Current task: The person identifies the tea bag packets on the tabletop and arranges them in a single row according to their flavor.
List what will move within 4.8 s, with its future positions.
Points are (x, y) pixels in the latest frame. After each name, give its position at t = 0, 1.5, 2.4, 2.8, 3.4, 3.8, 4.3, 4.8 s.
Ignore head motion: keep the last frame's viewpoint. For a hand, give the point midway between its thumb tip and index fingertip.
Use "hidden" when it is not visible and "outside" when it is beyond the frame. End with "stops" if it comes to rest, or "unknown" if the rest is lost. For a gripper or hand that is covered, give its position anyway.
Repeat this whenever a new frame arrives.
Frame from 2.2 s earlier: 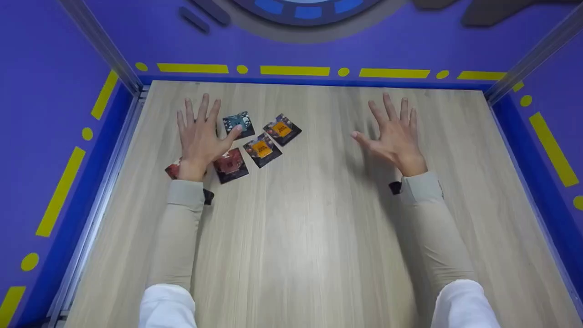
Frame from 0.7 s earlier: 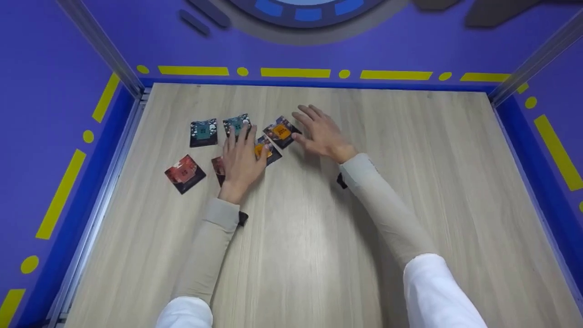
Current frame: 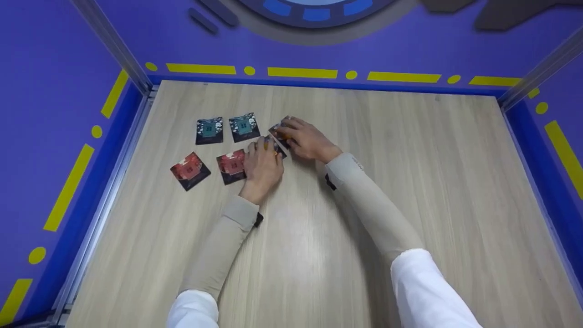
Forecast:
orange tea bag packet: (286, 133) (303, 139) (344, 154) (362, 160) (388, 168) (404, 174) (426, 179) (425, 180)
orange tea bag packet: (269, 152) (268, 152) (268, 152) (269, 153) (268, 152) (268, 152) (268, 152) (290, 154)
left hand: (280, 149) (281, 153) (280, 153) (280, 153) (280, 154) (279, 154) (280, 153) (301, 157)
right hand: (287, 137) (302, 146) (341, 159) (360, 166) (385, 172) (400, 177) (422, 182) (422, 183)

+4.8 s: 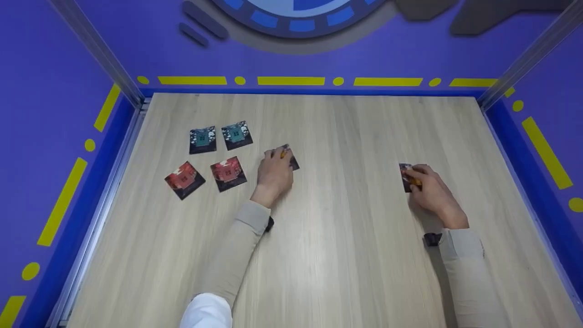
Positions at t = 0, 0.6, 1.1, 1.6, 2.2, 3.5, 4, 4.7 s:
orange tea bag packet: (282, 159) (312, 165) (345, 172) (370, 176) (386, 177) stops
left hand: (294, 161) (323, 169) (355, 176) (382, 182) (398, 183) (358, 170) (315, 163) (258, 166)

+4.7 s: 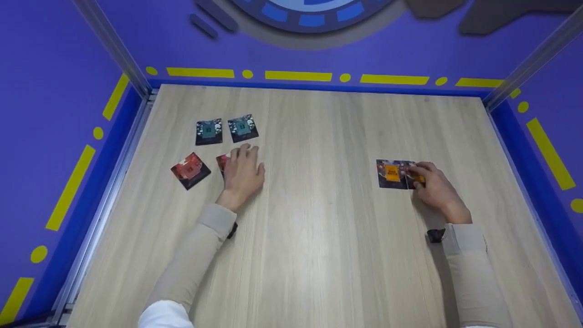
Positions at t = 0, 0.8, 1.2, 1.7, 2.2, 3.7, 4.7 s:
red tea bag packet: (233, 167) (237, 165) (246, 165) (261, 165) (282, 165) (346, 170) (364, 172)
left hand: (264, 159) (249, 165) (258, 166) (273, 166) (294, 169) (358, 173) (376, 176)

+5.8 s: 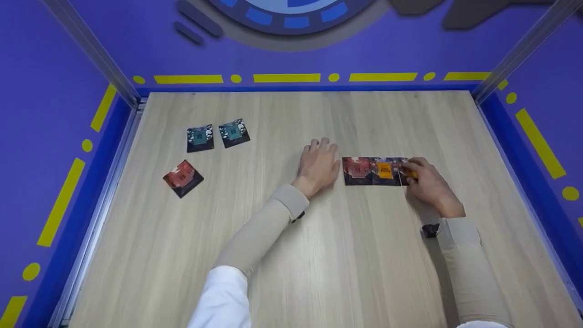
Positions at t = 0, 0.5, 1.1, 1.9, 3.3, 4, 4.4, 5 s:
red tea bag packet: (183, 179) (183, 179) (183, 179) (183, 178) (217, 172) (250, 170) (272, 168) (297, 167)
left hand: (339, 158) (289, 156) (232, 166) (194, 173) (231, 169) (265, 168) (286, 168) (309, 170)

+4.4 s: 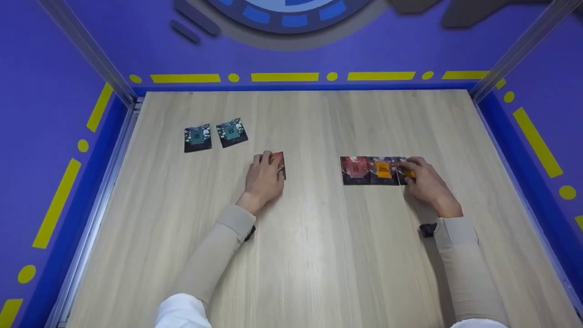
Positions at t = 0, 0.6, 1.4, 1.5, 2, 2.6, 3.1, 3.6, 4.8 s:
red tea bag packet: (270, 168) (295, 167) (323, 170) (325, 170) stops
left hand: (284, 168) (308, 170) (336, 172) (338, 171) (340, 173) (330, 167) (300, 153) (272, 139) (244, 133)

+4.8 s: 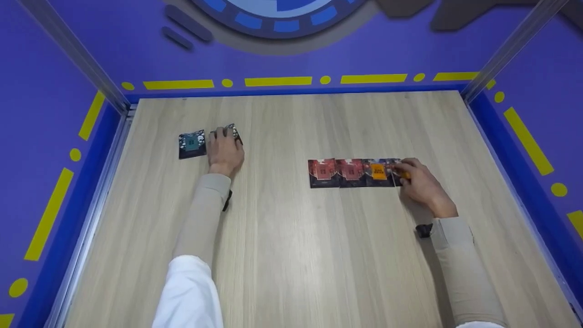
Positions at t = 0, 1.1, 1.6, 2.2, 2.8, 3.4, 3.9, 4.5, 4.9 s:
teal tea bag packet: (227, 138) (233, 145) (238, 150) (248, 157) (255, 160) (266, 163) (276, 167) (286, 171) (291, 174)
left hand: (239, 138) (246, 146) (252, 152) (260, 158) (268, 162) (279, 165) (290, 169) (300, 175) (305, 177)

